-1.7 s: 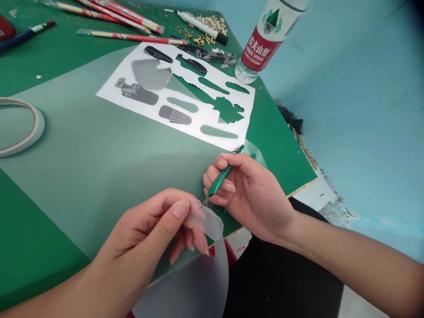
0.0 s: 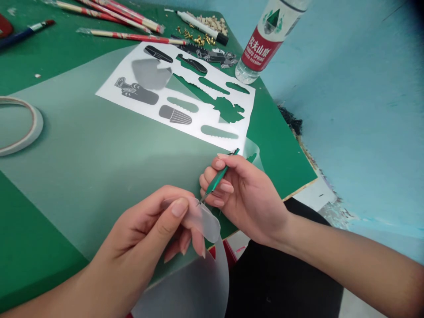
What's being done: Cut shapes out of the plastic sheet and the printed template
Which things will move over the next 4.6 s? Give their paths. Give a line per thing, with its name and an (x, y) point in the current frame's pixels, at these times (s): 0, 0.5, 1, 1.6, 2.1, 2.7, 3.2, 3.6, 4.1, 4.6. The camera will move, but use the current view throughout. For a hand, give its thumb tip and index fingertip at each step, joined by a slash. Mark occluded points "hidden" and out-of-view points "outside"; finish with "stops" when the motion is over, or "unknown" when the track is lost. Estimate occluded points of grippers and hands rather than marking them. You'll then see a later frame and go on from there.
left hand: (188, 197)/(197, 223) (187, 199)/(195, 223) (189, 199)/(196, 227) (185, 199)/(193, 230) (186, 199)/(195, 224) (187, 195)/(194, 221) (186, 196)/(193, 217) (188, 197)/(193, 216) (191, 195)/(192, 217) (188, 198)/(192, 225)
right hand: (215, 154)/(224, 172) (215, 154)/(223, 172) (215, 153)/(224, 174) (216, 153)/(225, 173) (216, 154)/(224, 172) (219, 152)/(227, 174) (217, 151)/(223, 174) (217, 142)/(223, 175) (218, 141)/(222, 175) (222, 151)/(229, 170)

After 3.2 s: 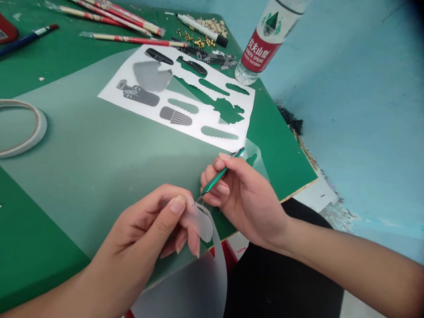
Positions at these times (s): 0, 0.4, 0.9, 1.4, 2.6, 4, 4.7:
green craft knife: (218, 178) (218, 177) (218, 177) (221, 178) (261, 194) (242, 198) (223, 230)
small translucent plastic cutout: (197, 220) (198, 220) (200, 216) (200, 219) (208, 249) (197, 229) (197, 255)
left hand: (186, 196)/(194, 217) (189, 197)/(193, 216) (192, 196)/(193, 217) (189, 198)/(192, 225) (207, 234)/(211, 263) (185, 210)/(192, 236) (186, 222)/(190, 255)
right hand: (217, 152)/(223, 175) (217, 143)/(222, 176) (218, 142)/(222, 175) (222, 152)/(229, 170) (232, 216)/(249, 208) (250, 201)/(232, 192) (233, 233)/(227, 228)

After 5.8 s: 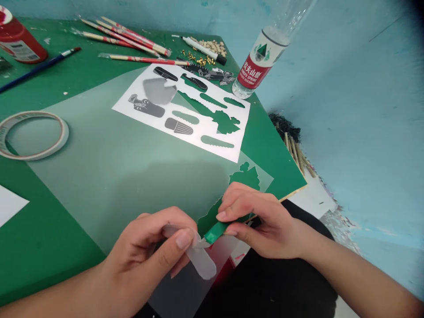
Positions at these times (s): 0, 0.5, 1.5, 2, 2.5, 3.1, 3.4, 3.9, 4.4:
small translucent plastic cutout: (197, 254) (197, 253) (193, 253) (195, 255) (197, 256) (197, 263) (197, 261) (194, 259) (195, 265)
left hand: (187, 226)/(190, 255) (188, 226)/(187, 255) (193, 223)/(181, 260) (193, 222)/(183, 259) (190, 224)/(185, 256) (188, 228)/(178, 265) stops
right hand: (226, 235)/(222, 225) (223, 231)/(223, 222) (227, 224)/(230, 220) (234, 219)/(234, 222) (234, 236)/(226, 226) (233, 236)/(228, 229) (230, 234)/(228, 226) (229, 228)/(231, 225) (231, 227)/(234, 226)

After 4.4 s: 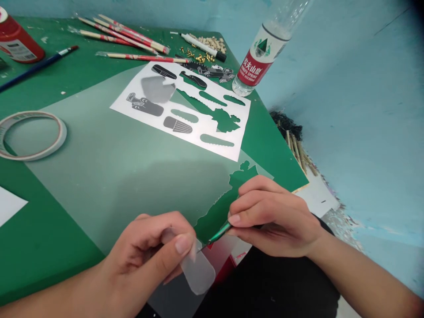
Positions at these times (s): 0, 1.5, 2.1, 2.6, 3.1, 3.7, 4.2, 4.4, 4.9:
green craft knife: (222, 231) (218, 233) (219, 222) (218, 221) (217, 217) (217, 218) (217, 210) (236, 203) (210, 210)
small translucent plastic cutout: (195, 266) (185, 257) (190, 239) (189, 239) (189, 235) (189, 235) (194, 240) (193, 240) (195, 245)
left hand: (187, 228)/(179, 268) (188, 224)/(166, 266) (187, 211)/(188, 243) (182, 212)/(182, 244) (178, 211)/(185, 237) (180, 208)/(184, 234) (178, 212)/(185, 238) (181, 211)/(187, 242) (190, 221)/(177, 251)
right hand: (232, 227)/(234, 225) (228, 234)/(228, 228) (227, 223)/(228, 220) (227, 221)/(229, 221) (225, 218)/(229, 219) (226, 217)/(231, 221) (226, 209)/(229, 214) (231, 207)/(239, 203) (192, 236)/(203, 234)

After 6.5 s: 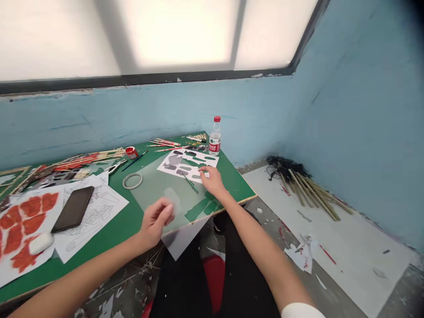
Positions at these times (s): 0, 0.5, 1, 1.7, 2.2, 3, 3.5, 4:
printed paper template with cutouts: (188, 164) (188, 164) (188, 164) (192, 163) (218, 157) (175, 193) (187, 170) (170, 190)
right hand: (197, 171)/(198, 169) (218, 168)/(221, 165) (209, 173)/(211, 168) (210, 166)/(213, 161) (225, 165)/(227, 158) (193, 127)/(193, 130) (189, 121)/(188, 123) (195, 182)/(193, 181)

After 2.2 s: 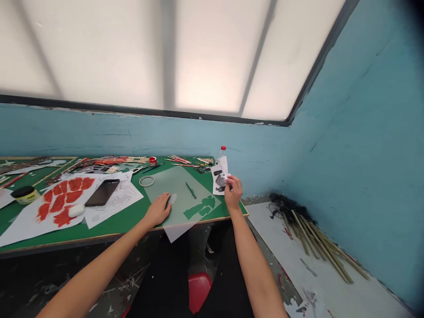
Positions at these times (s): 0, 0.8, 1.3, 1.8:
printed paper template with cutouts: (220, 176) (183, 194) (195, 179) (177, 195)
left hand: (173, 204)/(172, 196) (166, 193)/(177, 196) (186, 202)/(187, 196) (161, 198)/(162, 199)
right hand: (224, 180)/(226, 176) (208, 147)/(207, 149) (205, 144)/(204, 145) (200, 188)/(198, 189)

